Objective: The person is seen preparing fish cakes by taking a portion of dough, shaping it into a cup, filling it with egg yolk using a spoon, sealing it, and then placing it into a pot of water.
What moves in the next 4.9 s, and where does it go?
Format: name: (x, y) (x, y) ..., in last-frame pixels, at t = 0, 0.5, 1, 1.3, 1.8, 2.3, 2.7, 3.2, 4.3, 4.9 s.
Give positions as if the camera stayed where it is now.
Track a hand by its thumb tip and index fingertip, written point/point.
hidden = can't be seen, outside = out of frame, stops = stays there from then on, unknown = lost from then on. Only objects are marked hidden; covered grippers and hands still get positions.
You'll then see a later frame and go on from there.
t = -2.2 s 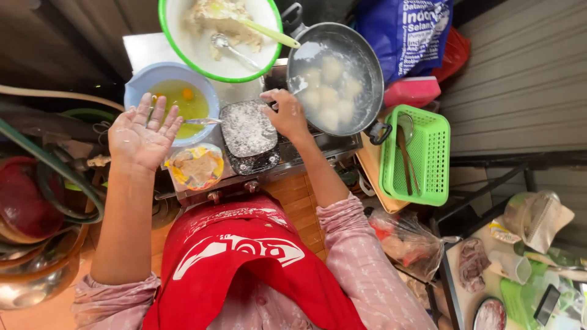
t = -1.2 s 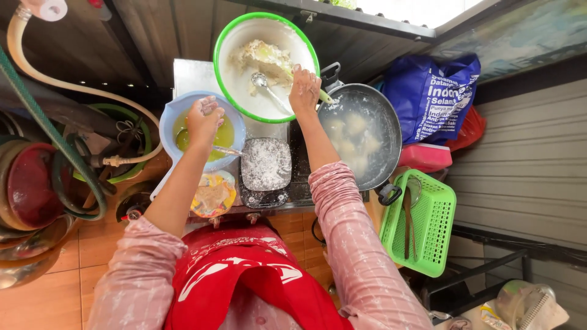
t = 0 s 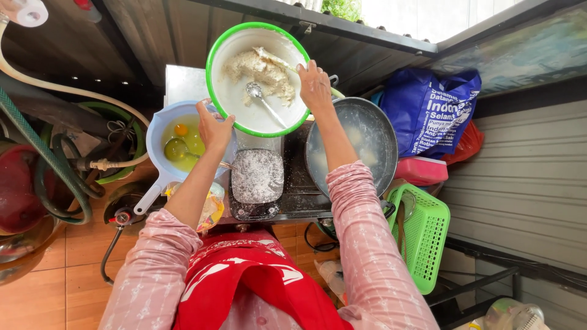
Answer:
metal tablespoon: (262, 99) (260, 93) (266, 72) (257, 72) (257, 79) (244, 81) (258, 87) (270, 92) (264, 119) (287, 182)
ball of dough: hidden hidden hidden hidden hidden hidden hidden (252, 88) (254, 101) (278, 167)
green-rimmed mixing bowl: (260, 80) (260, 79) (260, 80) (259, 79) (260, 80) (260, 80) (262, 80) (262, 81) (260, 81) (267, 95)
light green spatula: (290, 70) (305, 86) stops
left hand: (233, 117)/(210, 103) (230, 118)/(209, 103) (230, 118)/(211, 104) (230, 118)/(211, 105) (229, 120)/(211, 106) (230, 118)/(211, 105) (230, 118)/(212, 104) (230, 118)/(210, 101) (226, 119)/(207, 103) (174, 140)/(165, 127)
right hand: (313, 78)/(301, 68) (270, 102)/(272, 93) (271, 91)/(274, 82) (264, 92)/(264, 84) (268, 95)/(264, 93) (256, 94)/(253, 86) (274, 102)/(270, 102) (277, 109)/(273, 106) (274, 127)/(272, 122) (294, 188)/(289, 186)

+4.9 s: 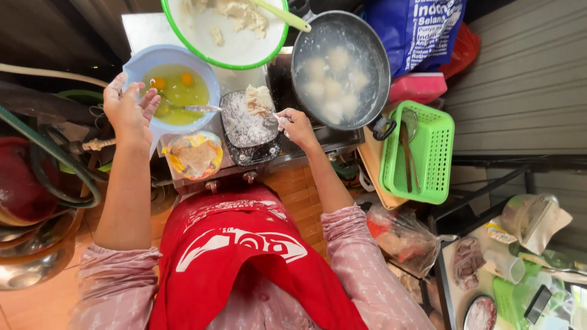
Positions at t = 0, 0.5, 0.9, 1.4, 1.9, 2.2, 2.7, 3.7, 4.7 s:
metal tablespoon: (271, 115) (268, 120) (259, 118) (267, 118) (276, 100) (271, 99) (264, 65) (275, 125) (284, 114)
ball of dough: (259, 101) (255, 110) (246, 120) stops
left hand: (135, 86)/(123, 76) (116, 105)/(108, 95) (115, 107)/(107, 96) (124, 107)/(117, 98) (127, 107)/(119, 98) (123, 106)/(116, 96) (143, 96)/(134, 86) (154, 99)/(151, 89) (168, 99)/(164, 90)
right hand: (280, 120)/(276, 119) (281, 128)/(275, 122) (276, 131)/(273, 126) (283, 132)/(277, 127) (290, 114)/(288, 113) (285, 112)/(283, 110) (278, 81)/(275, 77) (293, 125)/(297, 129) (298, 121)/(296, 119)

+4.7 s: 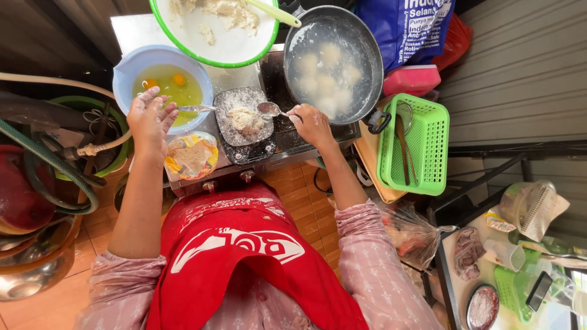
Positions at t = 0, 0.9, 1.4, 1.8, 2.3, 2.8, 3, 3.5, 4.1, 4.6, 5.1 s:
metal tablespoon: (276, 111) (273, 137) (277, 135) (272, 94) (250, 20) (240, 17) (236, 21) (226, 28) (236, 37) stops
left hand: (158, 99)/(154, 90) (245, 159)/(249, 133) (253, 154)/(261, 126) (258, 132)/(259, 104) (124, 80)/(124, 83) (101, 87)/(104, 92) (101, 93)/(107, 93) (98, 109)/(103, 110) (105, 114)/(112, 110) (105, 120)/(112, 115) (112, 117)/(118, 113)
right hand: (290, 117)/(289, 115) (283, 144)/(281, 140) (289, 142)/(287, 136) (287, 107)/(284, 101) (267, 38)/(259, 28) (259, 27)/(255, 33) (254, 29)/(251, 27) (240, 47)/(231, 31) (198, 166)/(197, 168) (194, 159)/(193, 166) (197, 159)/(188, 159)

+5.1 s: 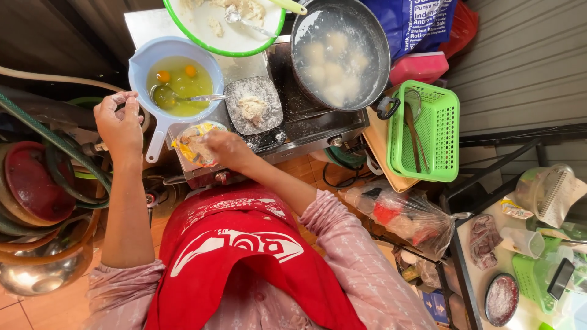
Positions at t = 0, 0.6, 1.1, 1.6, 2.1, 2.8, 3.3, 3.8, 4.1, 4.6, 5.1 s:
small pinch of dough: hidden hidden hidden hidden (267, 92) (268, 87) (266, 90) (264, 93) (263, 94) (249, 27) (220, 37)
left hand: (129, 98)/(135, 95) (131, 96)/(135, 96) (131, 92)/(138, 90) (135, 88)/(139, 86) (130, 89)/(135, 85) (132, 88)/(137, 85) (132, 87)/(138, 82) (131, 87)/(136, 84) (130, 87)/(134, 86) stops
right hand: (210, 144)/(200, 144) (270, 102)/(275, 107) (258, 105)/(261, 103) (262, 109)/(260, 99) (269, 87)/(266, 85) (268, 80)/(264, 77) (254, 103)/(255, 95) (257, 103)/(253, 97) (258, 95)/(258, 89) (263, 30)/(263, 15) (252, 74)/(250, 67)

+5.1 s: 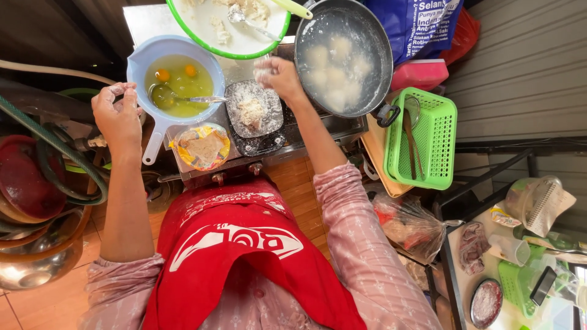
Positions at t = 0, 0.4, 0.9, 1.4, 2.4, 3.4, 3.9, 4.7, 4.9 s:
ball of dough: (251, 112) (249, 111) (254, 104) (250, 100) (254, 110) (271, 101) (266, 103) (262, 101) (241, 105)
left hand: (127, 90)/(134, 86) (135, 88)/(141, 86) (126, 89)/(132, 88) (133, 86)/(138, 85) (126, 90)/(132, 87) (178, 91)/(179, 86) (210, 95)/(215, 93) (224, 77)/(234, 75) (229, 82)/(246, 87)
right hand: (255, 77)/(254, 69) (249, 120)/(243, 94) (253, 112)/(250, 98) (259, 105)/(255, 83) (252, 114)/(247, 103) (294, 88)/(268, 88) (273, 85)/(262, 90) (285, 77)/(259, 84) (279, 75)/(251, 70)

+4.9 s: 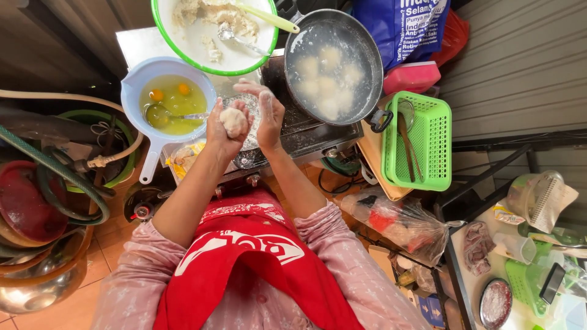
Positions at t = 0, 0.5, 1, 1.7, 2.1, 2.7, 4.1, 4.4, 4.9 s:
ball of dough: (233, 121) (256, 112) (233, 117) (255, 118) (257, 114) (174, 118) (139, 122) (194, 117) (256, 119)
left hand: (220, 100)/(237, 103) (208, 90)/(224, 85) (216, 98)/(237, 100) (204, 82)/(216, 74) (191, 86)/(206, 77) (147, 100)/(159, 96) (112, 110)/(122, 96) (174, 96)/(192, 93) (248, 95)/(240, 86)
right hand: (267, 91)/(239, 88) (283, 88)/(250, 83) (260, 90)/(237, 87) (259, 104)/(250, 106) (272, 90)/(244, 96) (219, 96)/(210, 95) (203, 157)/(196, 154) (244, 120)/(243, 116) (261, 105)/(254, 111)

